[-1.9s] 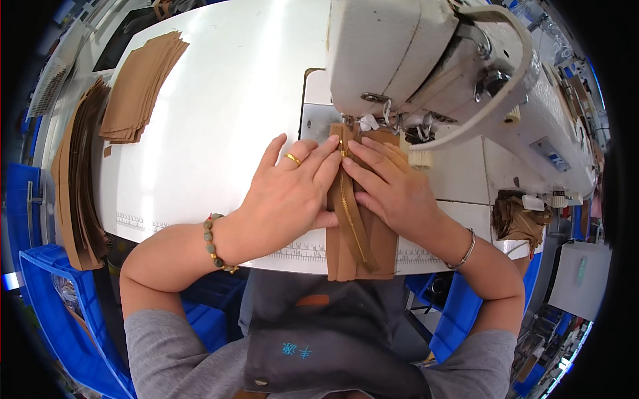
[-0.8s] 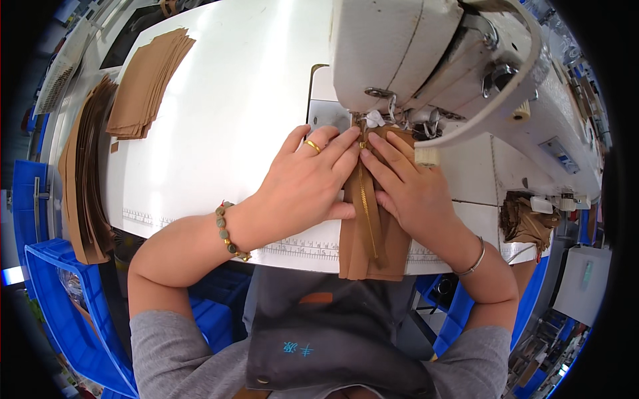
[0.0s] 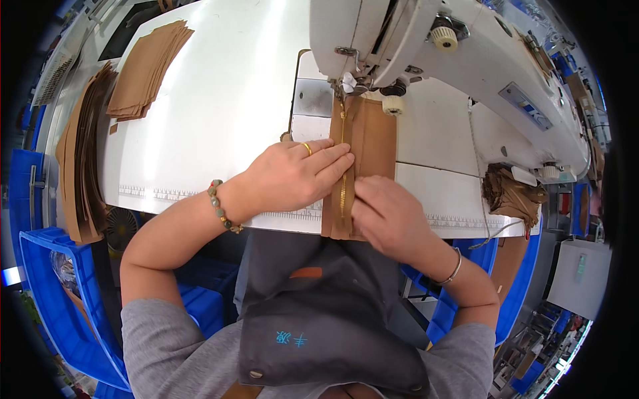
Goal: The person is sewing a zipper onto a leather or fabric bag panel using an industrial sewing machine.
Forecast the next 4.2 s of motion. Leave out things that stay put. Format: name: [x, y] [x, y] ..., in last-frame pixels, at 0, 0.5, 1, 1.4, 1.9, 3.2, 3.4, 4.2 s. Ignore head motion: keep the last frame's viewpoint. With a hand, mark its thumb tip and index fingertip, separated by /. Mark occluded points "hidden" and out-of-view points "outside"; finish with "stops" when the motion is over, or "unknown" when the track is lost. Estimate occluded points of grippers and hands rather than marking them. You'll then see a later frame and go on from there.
brown zipper with gold teeth: [343, 165] [336, 162] [338, 163] [337, 169] [343, 167] [340, 170] [337, 172] [333, 213]
narrow brown fabric lining piece: [366, 163] [363, 161] [363, 163] [361, 178] [359, 169] [359, 171] [357, 172] [363, 104]
large brown leather panel with slot: [70, 155] [70, 155] [70, 155] [70, 155] [70, 155] [76, 131] [168, 148] [307, 225]
left hand: [324, 180]/[346, 156] [322, 214]/[334, 190] [319, 224]/[337, 192] [320, 231]/[338, 195] [281, 240]/[282, 220] [87, 157]/[87, 114] [173, 210]/[190, 150] [327, 176]/[337, 127]
right hand: [356, 222]/[352, 202] [344, 247]/[332, 234] [340, 261]/[342, 241] [336, 164]/[340, 127] [341, 195]/[340, 129] [339, 189]/[343, 125] [336, 192]/[341, 126] [339, 179]/[341, 124]

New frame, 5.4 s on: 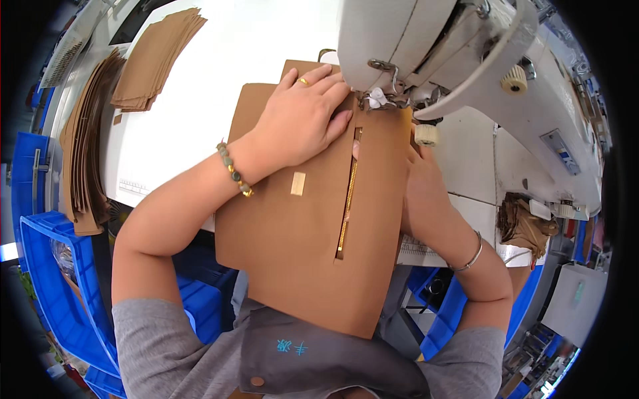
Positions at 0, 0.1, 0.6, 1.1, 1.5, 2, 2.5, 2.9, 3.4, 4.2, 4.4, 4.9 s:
brown zipper with gold teeth: [348, 198] [352, 187] [352, 186] [353, 186] [352, 186] [351, 185] [351, 185] [351, 185] [351, 185] stops
narrow brown fabric lining piece: hidden hidden hidden hidden hidden hidden hidden [410, 186] [399, 232] [404, 233] stops
large brown leather panel with slot: [315, 199] [317, 191] [318, 188] [318, 187] [317, 186] [317, 186] [317, 185] [317, 183] [318, 181] stops
left hand: [343, 116]/[343, 91] [344, 106]/[344, 82] [339, 167]/[354, 125] [339, 166]/[352, 116] [338, 172]/[353, 127] unknown
right hand: [370, 184]/[360, 145] [368, 191]/[358, 147] [362, 201]/[359, 148] [372, 185]/[360, 149] [367, 185]/[359, 149] [371, 186]/[360, 145] [369, 185]/[361, 148] [411, 153]/[416, 143] [359, 168]/[369, 126] [364, 166]/[373, 124] stops

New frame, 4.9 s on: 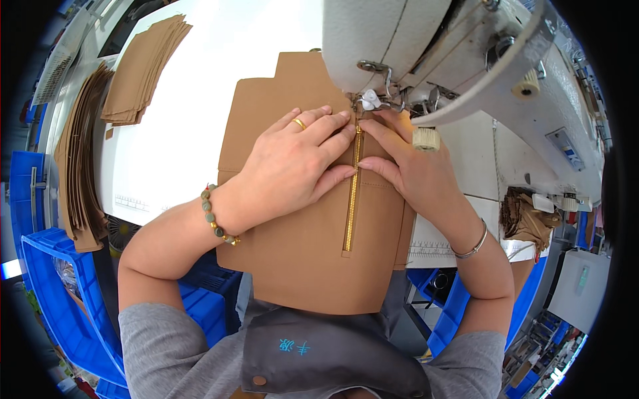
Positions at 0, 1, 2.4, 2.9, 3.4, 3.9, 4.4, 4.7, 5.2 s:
brown zipper with gold teeth: [353, 187] [355, 183] [353, 187] [353, 185] [353, 185] [353, 184] [353, 178] [354, 171] [354, 165]
narrow brown fabric lining piece: [406, 234] [409, 227] [406, 227] [408, 222] [408, 224] [405, 235] [405, 235] [405, 229] [405, 226]
large brown leather panel with slot: [318, 187] [319, 184] [318, 185] [318, 183] [317, 183] [318, 182] [318, 178] [318, 171] [318, 166]
left hand: [345, 169]/[352, 127] [349, 166]/[352, 125] [342, 174]/[359, 149] [342, 176]/[360, 150] [343, 175]/[360, 150] [344, 187]/[345, 129] [345, 187]/[348, 128] [346, 179]/[350, 121] [348, 172]/[349, 116]
right hand: [361, 167]/[372, 128] [382, 142]/[389, 113] [383, 147]/[384, 146] [377, 138]/[364, 124] [373, 142]/[362, 127] [360, 167]/[364, 137] [358, 165]/[366, 133] [362, 158]/[364, 123] [361, 153]/[366, 123]

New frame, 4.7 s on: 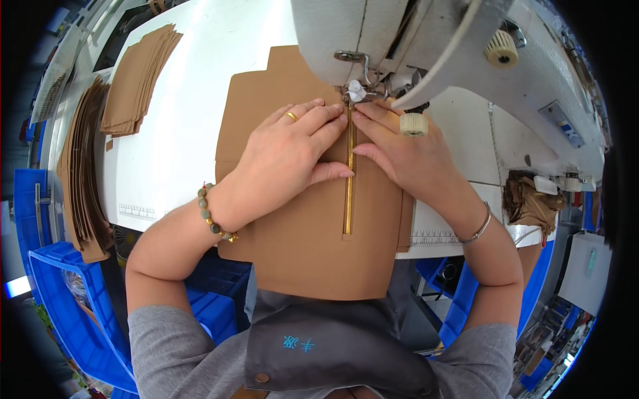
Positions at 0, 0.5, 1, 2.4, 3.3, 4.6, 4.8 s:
brown zipper with gold teeth: [350, 165] [351, 159] [349, 155] [351, 125] [351, 149] stops
narrow brown fabric lining piece: [406, 219] [406, 216] [405, 215] [390, 195] [409, 171] [409, 166] [409, 146]
left hand: [343, 174]/[342, 115] [344, 167]/[341, 110] [345, 163]/[337, 108] [301, 192]/[284, 228] [326, 257]/[344, 225] [334, 237]/[344, 159] [335, 239]/[343, 162]
right hand: [358, 151]/[357, 116] [357, 147]/[359, 116] [357, 141]/[358, 118] [354, 239]/[350, 223] [351, 255]/[347, 238] [353, 248]/[347, 225] [361, 235]/[356, 192]

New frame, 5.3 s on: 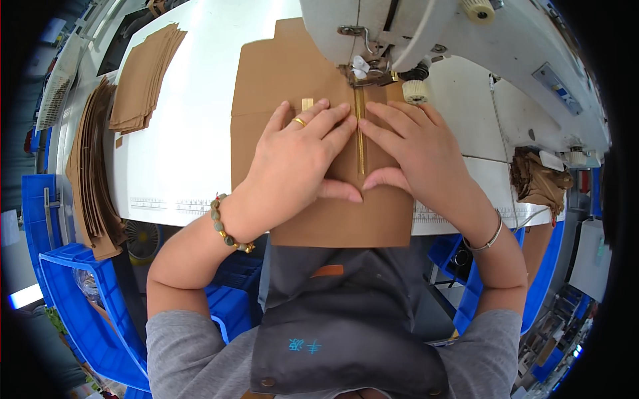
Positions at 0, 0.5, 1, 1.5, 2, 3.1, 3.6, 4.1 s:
brown zipper with gold teeth: [359, 113] [358, 98] [357, 96] [356, 99] [359, 94] hidden hidden hidden
large brown leather panel with slot: [323, 122] [320, 100] [318, 82] [318, 79] [309, 69] [307, 66] [307, 64] [308, 61]
left hand: [350, 197]/[352, 118] [348, 170]/[349, 99] [349, 153]/[352, 101] [349, 169]/[349, 120] [354, 149]/[350, 97] [357, 145]/[350, 92] [359, 143]/[352, 91] [359, 139]/[351, 92]
right hand: [369, 183]/[366, 123] [367, 163]/[370, 113] [367, 162]/[369, 119] [370, 174]/[364, 125] [368, 152]/[365, 107] [369, 136]/[367, 102] [368, 132]/[368, 101] [368, 129]/[371, 100]

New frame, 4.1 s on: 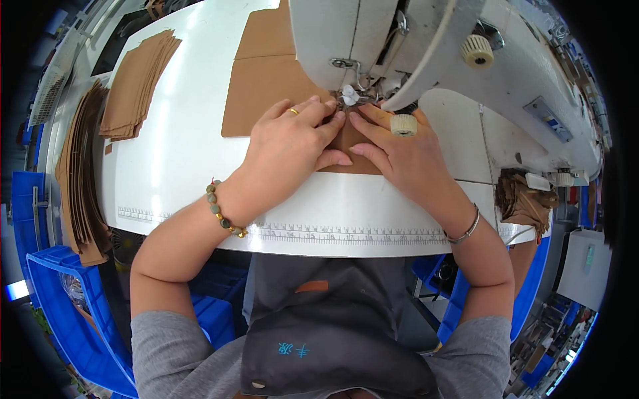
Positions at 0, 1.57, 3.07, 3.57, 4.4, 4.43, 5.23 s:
brown zipper with gold teeth: hidden [414, 118] [404, 114] [410, 120] [378, 132] [378, 132] [352, 121]
narrow brown fabric lining piece: hidden [394, 170] [420, 163] [420, 169] hidden hidden hidden
large brown leather panel with slot: [300, 80] [380, 130] [404, 123] [401, 124] [371, 123] [371, 123] [344, 112]
left hand: [345, 161]/[340, 113] [337, 144]/[326, 113] [365, 128]/[381, 111] [370, 133]/[387, 119] [346, 159]/[359, 130] [345, 158]/[358, 129] [286, 118]/[288, 94]

